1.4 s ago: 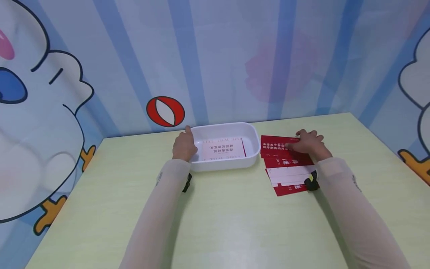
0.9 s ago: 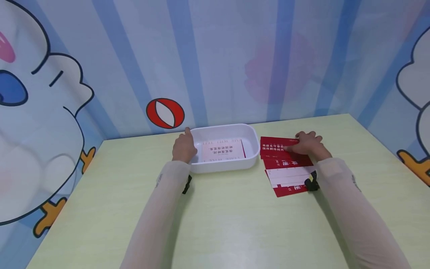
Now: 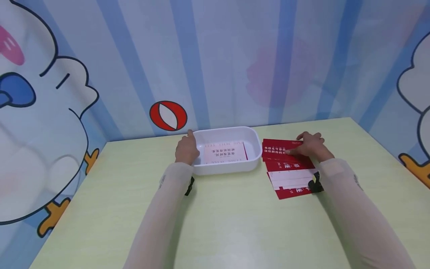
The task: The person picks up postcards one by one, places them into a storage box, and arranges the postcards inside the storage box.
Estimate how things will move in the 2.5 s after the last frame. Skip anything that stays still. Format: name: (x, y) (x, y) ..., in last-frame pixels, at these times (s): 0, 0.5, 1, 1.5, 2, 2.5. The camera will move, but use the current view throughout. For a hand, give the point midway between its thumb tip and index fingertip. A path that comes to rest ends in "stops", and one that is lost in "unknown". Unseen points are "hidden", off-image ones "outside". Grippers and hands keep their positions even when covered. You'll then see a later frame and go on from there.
red postcard with small horizontal text: (284, 149) (284, 148) (283, 147) (284, 145) (285, 140) (284, 134)
right hand: (288, 146) (287, 145) (290, 139) (293, 135) (295, 131) (293, 126)

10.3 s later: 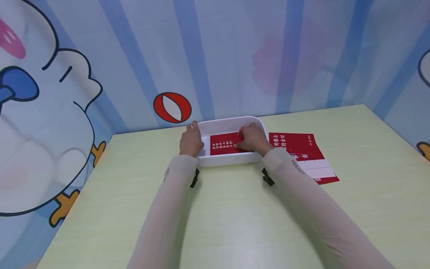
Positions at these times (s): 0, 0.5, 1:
right hand: (236, 141) (236, 141) (234, 132)

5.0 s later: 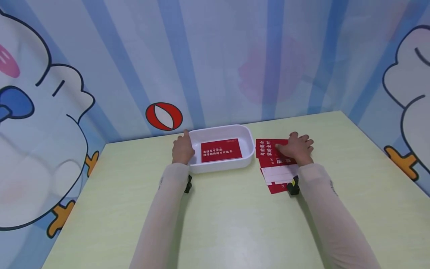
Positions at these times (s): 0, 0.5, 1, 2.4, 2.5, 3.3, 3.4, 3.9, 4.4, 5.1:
red postcard with large vertical text: (277, 149) (277, 149) (278, 148) (277, 144) (277, 144) (278, 137) (278, 137) (274, 133) (266, 130) (259, 129)
right hand: (280, 141) (282, 145) (283, 145) (283, 136) (284, 135) (286, 131) (287, 131) (283, 127) (275, 125) (269, 123)

